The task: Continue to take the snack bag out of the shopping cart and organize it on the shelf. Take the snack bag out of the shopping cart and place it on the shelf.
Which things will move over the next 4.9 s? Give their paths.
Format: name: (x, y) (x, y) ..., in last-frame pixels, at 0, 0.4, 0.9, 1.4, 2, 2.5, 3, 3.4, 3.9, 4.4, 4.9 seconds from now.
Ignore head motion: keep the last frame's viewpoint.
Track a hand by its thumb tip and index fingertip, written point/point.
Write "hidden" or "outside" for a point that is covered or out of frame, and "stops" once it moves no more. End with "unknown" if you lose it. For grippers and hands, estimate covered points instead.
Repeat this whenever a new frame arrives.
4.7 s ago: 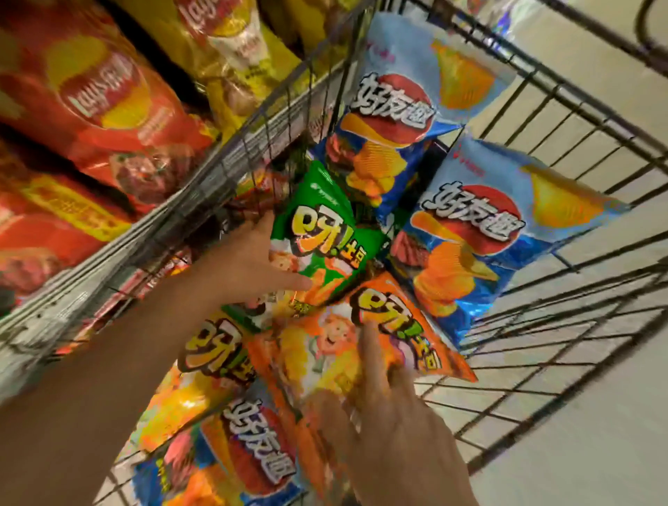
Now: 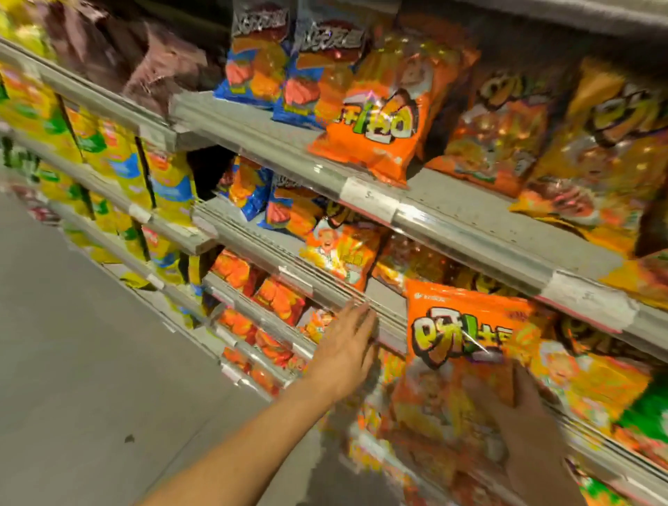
orange potato stick bag: (461, 370) (406, 287) (410, 281) (406, 276) (405, 273) (406, 273) (400, 273) stops
left hand: (371, 343)/(371, 309) (346, 311)/(360, 274) (349, 319)/(355, 293) (354, 320)/(361, 290) (358, 337)/(365, 286) (363, 335)/(373, 291) (441, 333)/(421, 289) outside outside outside outside
right hand: (465, 383)/(485, 353) (421, 261)/(432, 257) (435, 263)/(453, 261) (421, 267)/(428, 273) (411, 275)/(435, 280) (402, 304)/(439, 288) (512, 420)/(537, 381) outside outside outside outside

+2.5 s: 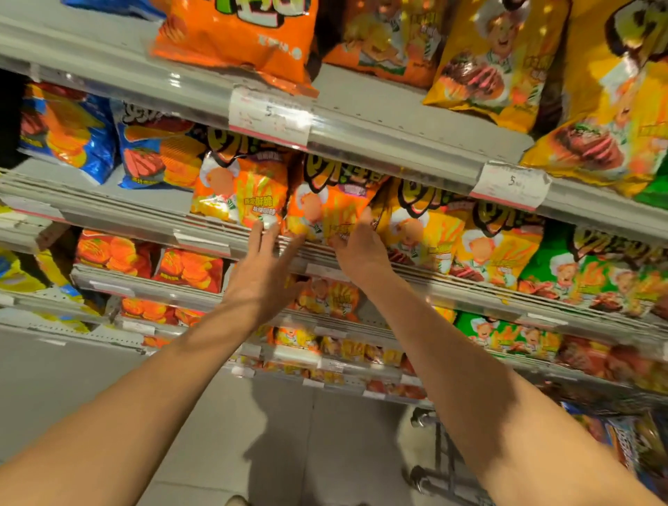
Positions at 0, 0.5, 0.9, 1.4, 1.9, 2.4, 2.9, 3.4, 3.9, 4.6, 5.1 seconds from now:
yellow potato stick bag: hidden hidden (574, 432) (574, 432) (559, 434) (578, 433) (589, 431) (409, 437) (11, 503) outside outside
blue ridged chip bag: hidden hidden outside outside (567, 484) (619, 488) outside (492, 475) (217, 460) (45, 138) (41, 122)
left hand: (304, 281)/(300, 231) (380, 253)/(350, 214) (589, 408)/(583, 389) (578, 451)/(571, 432) (563, 438)/(551, 399) (589, 447)/(568, 427) (603, 449)/(574, 420) (402, 466)/(378, 436) outside/(1, 493) outside outside
right hand: (335, 236)/(367, 207) (458, 310)/(469, 269) (610, 450)/(611, 427) outside (561, 481)/(547, 492) (619, 491)/(611, 495) outside/(644, 485) (479, 478)/(477, 444) (226, 459)/(244, 413) (52, 122)/(88, 120) (44, 132)/(81, 125)

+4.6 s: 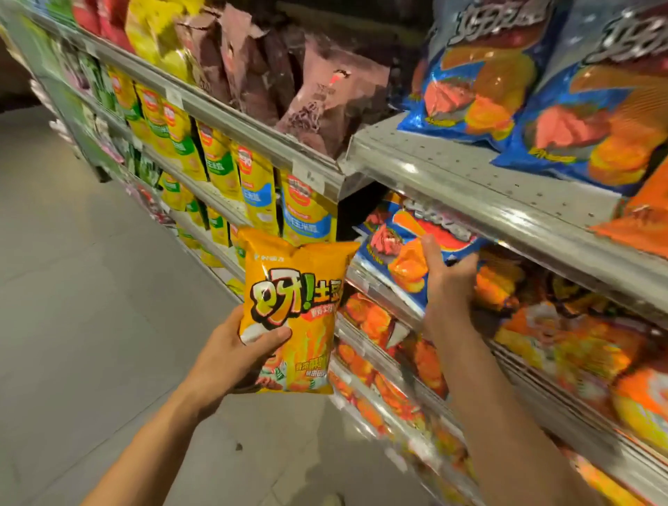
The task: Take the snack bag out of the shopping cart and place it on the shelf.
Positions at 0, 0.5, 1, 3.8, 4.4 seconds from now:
yellow potato stick bag: (292, 313) (321, 272) (318, 272) outside outside
blue ridged chip bag: (417, 250) (396, 222) (392, 218) hidden hidden
left hand: (289, 331)/(282, 307) (309, 284)/(311, 267) (308, 283)/(320, 273) outside outside/(626, 483)
right hand: (426, 237)/(445, 238) (394, 229)/(413, 225) (414, 239)/(435, 243) outside outside

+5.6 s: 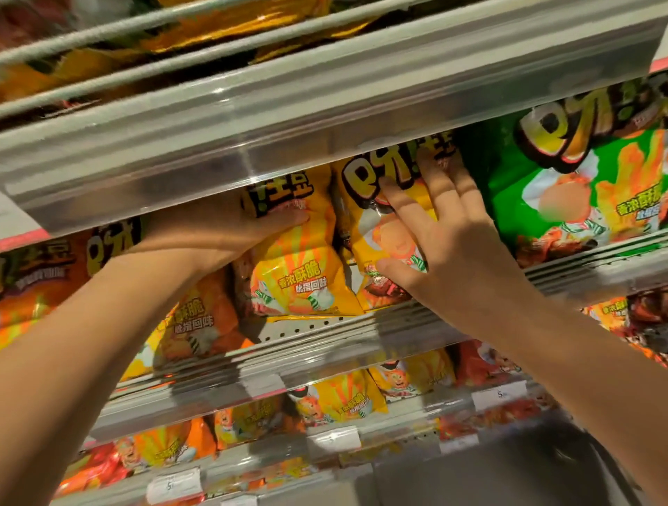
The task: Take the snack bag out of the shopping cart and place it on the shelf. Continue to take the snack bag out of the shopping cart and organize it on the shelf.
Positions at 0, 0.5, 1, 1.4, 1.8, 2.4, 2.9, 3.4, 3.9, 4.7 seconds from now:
right hand: (380, 261)/(390, 187) (384, 264)/(388, 181) (392, 267)/(402, 223) (432, 324)/(432, 262) outside outside outside unknown

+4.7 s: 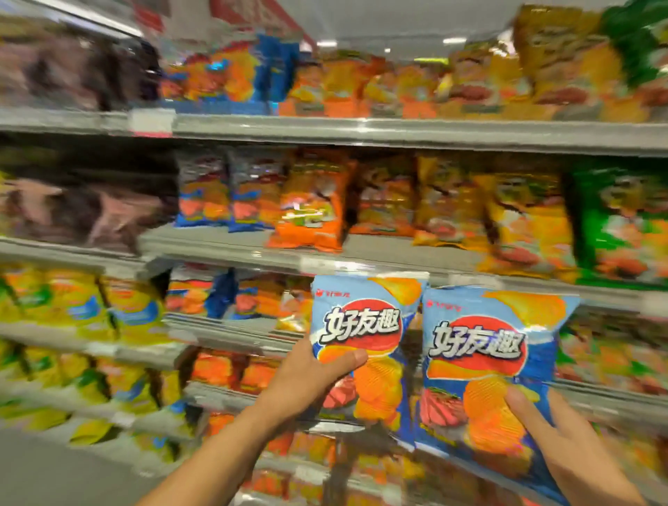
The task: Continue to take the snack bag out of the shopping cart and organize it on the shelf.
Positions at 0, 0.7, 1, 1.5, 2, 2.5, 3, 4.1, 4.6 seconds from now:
blue ridged chip bag: (362, 349) (180, 331) (166, 314) (161, 301) (152, 289) (112, 268) (154, 174) (168, 180) hidden
blue ridged chip bag: (485, 376) (282, 345) (258, 303) (253, 303) (266, 306) (255, 304) (241, 302) (241, 302) hidden
left hand: (363, 358)/(362, 339) (187, 338)/(187, 329) (170, 324)/(170, 314) (162, 307)/(161, 308) (155, 302)/(169, 291) (124, 279)/(141, 263) (168, 177)/(174, 173) (222, 208)/(222, 190) (562, 378)/(564, 346)
right hand: (506, 386)/(499, 374) (286, 334)/(290, 349) (268, 297)/(264, 304) (261, 305)/(264, 308) (261, 307)/(267, 301) (207, 289)/(206, 280) (208, 241)/(221, 216) (232, 252)/(247, 220) (551, 433)/(586, 402)

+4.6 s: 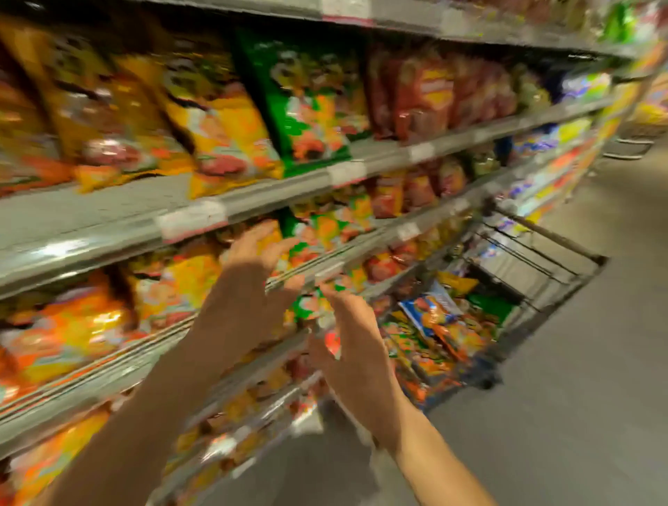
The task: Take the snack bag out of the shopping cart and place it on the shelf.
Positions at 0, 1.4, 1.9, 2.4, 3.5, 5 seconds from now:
green potato stick bag: (405, 339) (407, 330) (403, 328) (399, 326) (474, 311) outside
orange potato stick bag: (464, 336) (470, 311) (464, 325) (464, 315) (564, 319) outside
left hand: (302, 280)/(294, 247) (406, 326)/(396, 319) unknown
right hand: (313, 330)/(324, 286) (463, 319)/(473, 333) (462, 327)/(477, 346) (466, 316)/(478, 336) (528, 325)/(519, 307) (271, 490)/(278, 380)

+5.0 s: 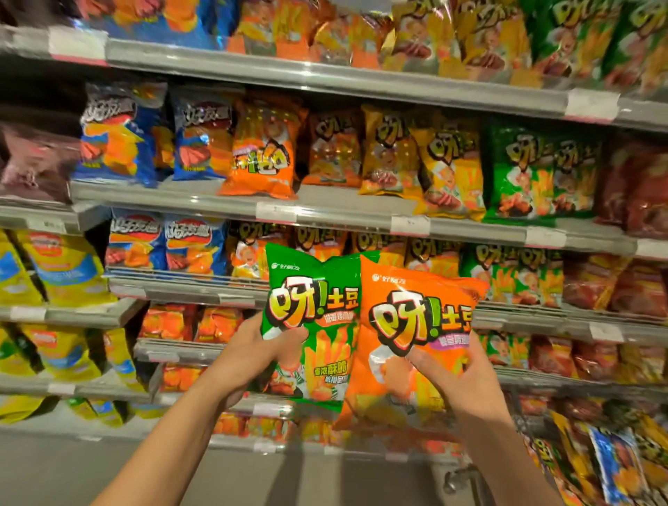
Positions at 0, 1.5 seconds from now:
green potato stick bag: (311, 323) (238, 193)
orange potato stick bag: (412, 349) (363, 159)
left hand: (304, 334)/(306, 313) (230, 192)/(223, 200)
right hand: (409, 354)/(432, 317) (359, 146)/(367, 143)

